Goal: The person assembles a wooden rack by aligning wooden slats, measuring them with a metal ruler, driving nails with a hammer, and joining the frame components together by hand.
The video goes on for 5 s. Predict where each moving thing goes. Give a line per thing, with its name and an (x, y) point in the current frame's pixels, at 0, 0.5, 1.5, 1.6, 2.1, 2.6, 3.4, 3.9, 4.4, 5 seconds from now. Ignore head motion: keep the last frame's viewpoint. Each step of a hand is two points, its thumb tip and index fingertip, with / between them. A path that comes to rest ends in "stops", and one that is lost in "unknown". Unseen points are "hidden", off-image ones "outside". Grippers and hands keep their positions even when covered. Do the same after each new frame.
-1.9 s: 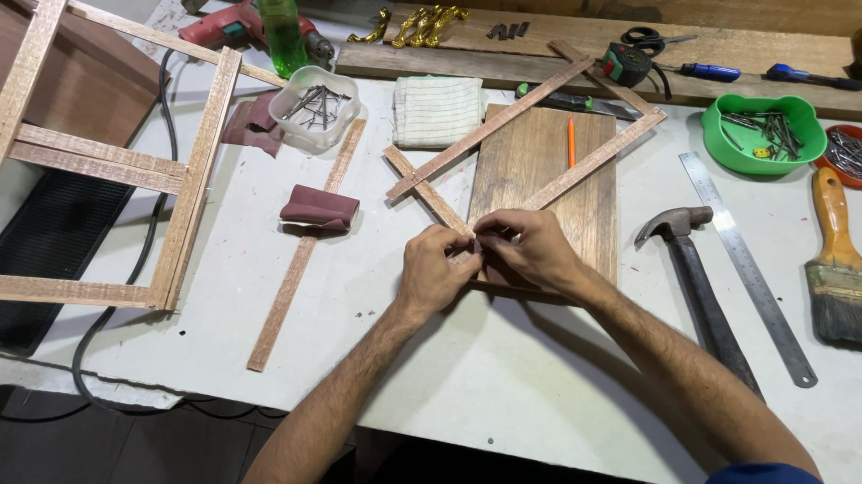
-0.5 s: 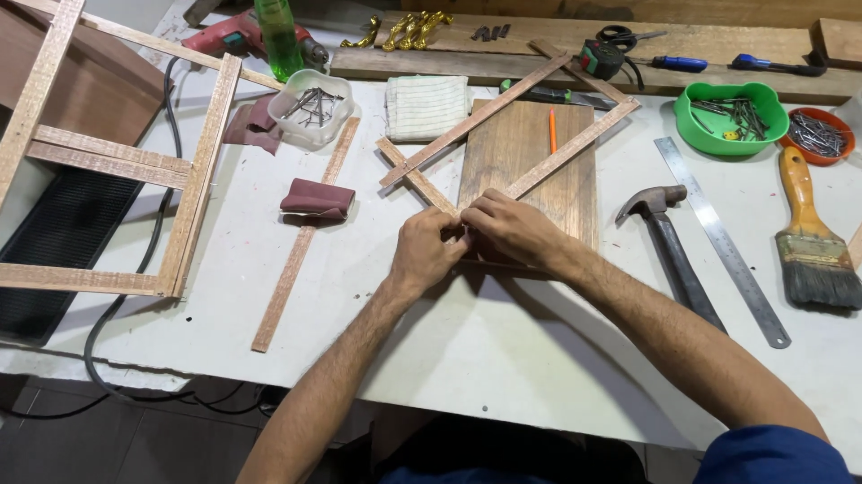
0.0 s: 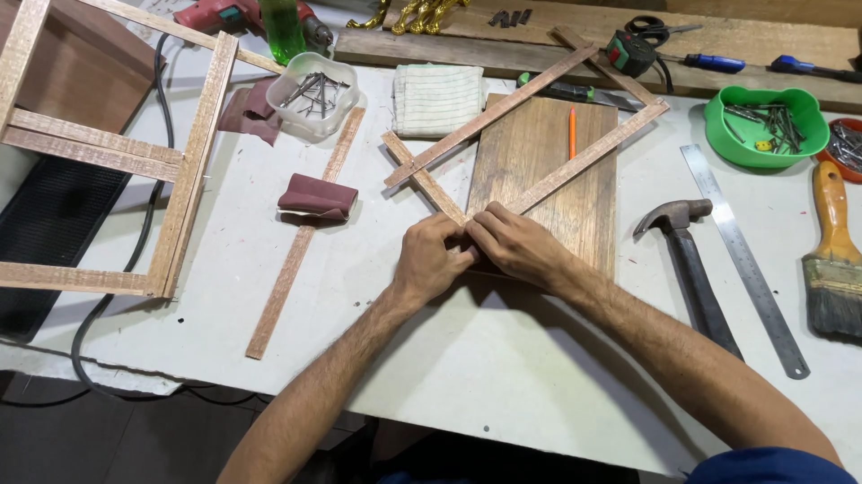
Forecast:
small wooden slat frame: (523, 132) (522, 155) (563, 175) (563, 175) (543, 153) (537, 144) (529, 144) stops
claw hammer with black handle: (694, 273) (694, 273) (709, 296) (720, 297) (598, 285) (577, 268) (571, 270) (566, 275) (559, 277) (558, 276)
left hand: (473, 249)/(465, 238) (472, 253)/(464, 233) (623, 266)/(621, 260) (594, 253)/(599, 246) (475, 243)/(470, 229) (477, 237)/(468, 232) (478, 247)/(467, 246) stops
right hand: (482, 241)/(477, 225) (494, 245)/(476, 212) (681, 273)/(703, 272) (688, 267)/(702, 272) (556, 266)/(549, 244) (538, 249)/(531, 228) (534, 251)/(526, 220) (528, 259)/(518, 226) (524, 263)/(515, 239) (526, 259)/(520, 229)

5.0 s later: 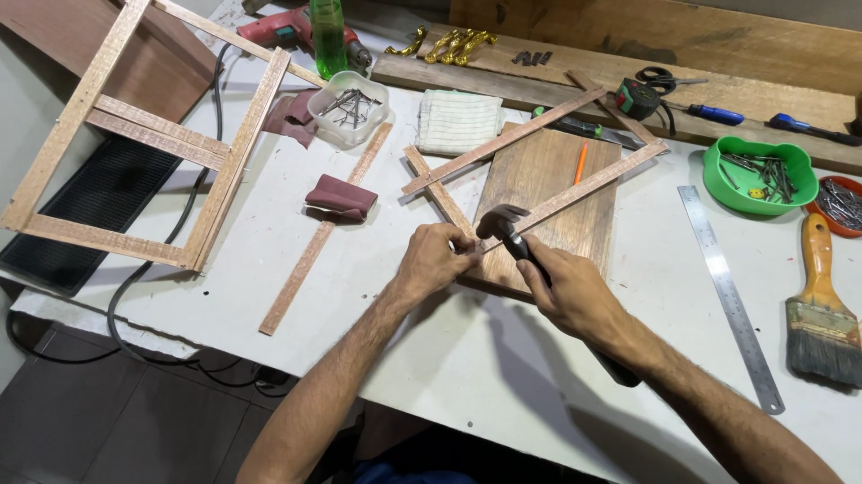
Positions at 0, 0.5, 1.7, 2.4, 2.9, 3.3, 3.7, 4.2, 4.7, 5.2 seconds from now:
small wooden slat frame: (532, 164) (531, 165) (521, 165) (318, 95) (145, 108) (126, 110) (130, 113) (132, 112) (132, 116) (112, 128)
claw hammer with black handle: (552, 288) (551, 289) (605, 294) (540, 234) stops
left hand: (475, 257)/(470, 251) (477, 256)/(470, 251) (466, 239)/(463, 222) (331, 239)/(313, 216) (212, 232)/(183, 217) (187, 232)/(163, 218) (187, 232)/(166, 223) (187, 232)/(168, 225) (192, 238)/(169, 228) (167, 244)/(142, 231)
right hand: (523, 266)/(519, 239) (519, 268)/(514, 251) (567, 287)/(577, 260) (365, 169)/(382, 178) (230, 162)/(231, 169) (203, 166)/(212, 174) (208, 168)/(234, 162) (205, 148)/(224, 140) (206, 151)/(224, 133) (208, 156)/(193, 136)

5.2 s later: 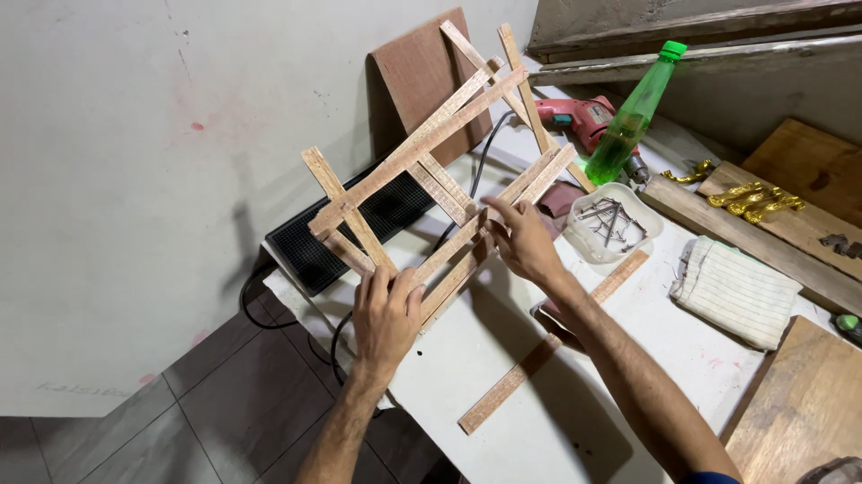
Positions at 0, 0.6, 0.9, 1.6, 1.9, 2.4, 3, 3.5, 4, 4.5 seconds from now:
small wooden slat frame: (444, 184) (446, 149) (505, 171) (465, 194) (469, 191) stops
left hand: (422, 289)/(410, 270) (353, 236)/(343, 218) (397, 228)/(372, 201) (416, 208)/(411, 196) (417, 192)/(411, 161) (405, 189)/(400, 161) (403, 191)/(396, 165) stops
right hand: (487, 226)/(483, 203) (473, 195)/(464, 188) (456, 216)/(462, 216) (518, 214)/(533, 221) (503, 215)/(503, 232) (494, 216)/(498, 233) (493, 218)/(500, 234) (502, 222)/(498, 202) (497, 228)/(487, 212) (500, 232)/(485, 213)

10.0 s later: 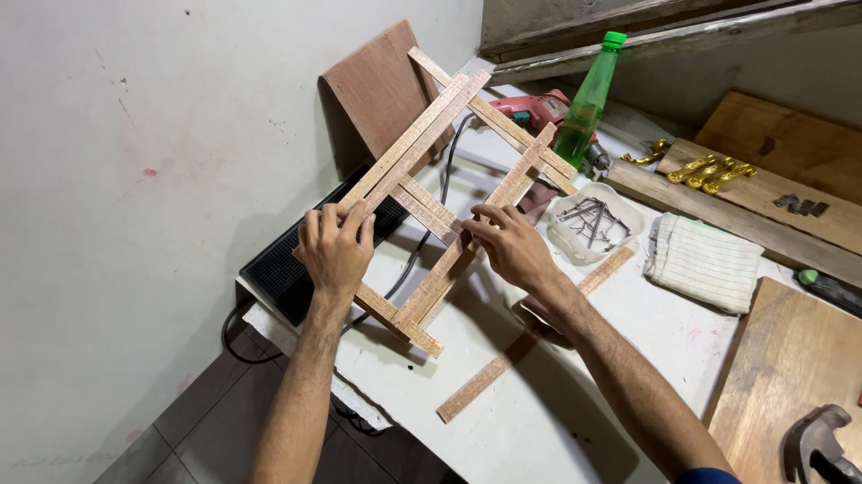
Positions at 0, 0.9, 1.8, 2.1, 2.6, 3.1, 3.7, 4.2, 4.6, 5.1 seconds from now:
small wooden slat frame: (440, 203) (725, 317) outside outside (838, 483) stops
claw hammer with black handle: (822, 457) outside outside outside outside outside outside (804, 335) (771, 344) (831, 382)
single thin wooden slat: (536, 333) (536, 333) (536, 333) (536, 333) (536, 333) (536, 333) (536, 333) (536, 333) (535, 332) (583, 303)
orange pencil: hidden (858, 361) (858, 361) (858, 361) (857, 355) (774, 328) (742, 306) stops
left hand: (371, 220)/(361, 206) (617, 279)/(620, 257) (789, 399)/(794, 378) (812, 416)/(817, 395) outside (786, 308)/(794, 302) (754, 297)/(748, 285) (683, 289)/(676, 277) (592, 289)/(581, 284) (640, 269)/(639, 267)
right hand: (480, 241)/(463, 227) outside outside outside outside outside (856, 355)/outside (792, 328)/(806, 336) (759, 325)/(759, 331) (823, 353)/(816, 359)

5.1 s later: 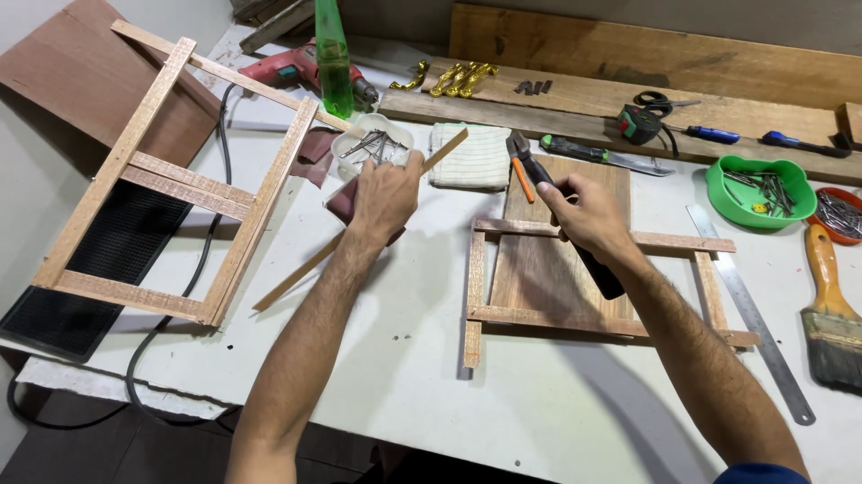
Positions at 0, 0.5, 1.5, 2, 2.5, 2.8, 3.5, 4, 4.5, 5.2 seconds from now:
small wooden slat frame: (595, 281) (595, 281) (595, 281) (594, 290) (628, 275) (659, 281) (659, 280) (667, 285) stops
claw hammer with black handle: (563, 212) (586, 233) (783, 318) (752, 311) (795, 320) (831, 335) (667, 272) (678, 278) (685, 267) (534, 195)
single thin wooden slat: (361, 221) (391, 214) (591, 284) (596, 287) (638, 272) (672, 274) (677, 277) (688, 290) stops
left hand: (410, 173)/(411, 172) (471, 191)/(479, 182) (652, 294)/(658, 278) (467, 252)/(451, 251) (512, 234)/(507, 220) (557, 225)/(548, 211) (540, 228)/(540, 216) (550, 232)/(551, 223) (548, 233)/(549, 225) (465, 184)/(461, 173)
right hand: (542, 191)/(547, 199) (558, 205)/(561, 220) (753, 298)/(766, 302) (722, 291)/(731, 296) (765, 297)/(772, 300) (804, 313)/(817, 314) (653, 281)/(661, 268) (663, 293)/(673, 276) (662, 280)/(679, 264) (522, 193)/(522, 182)

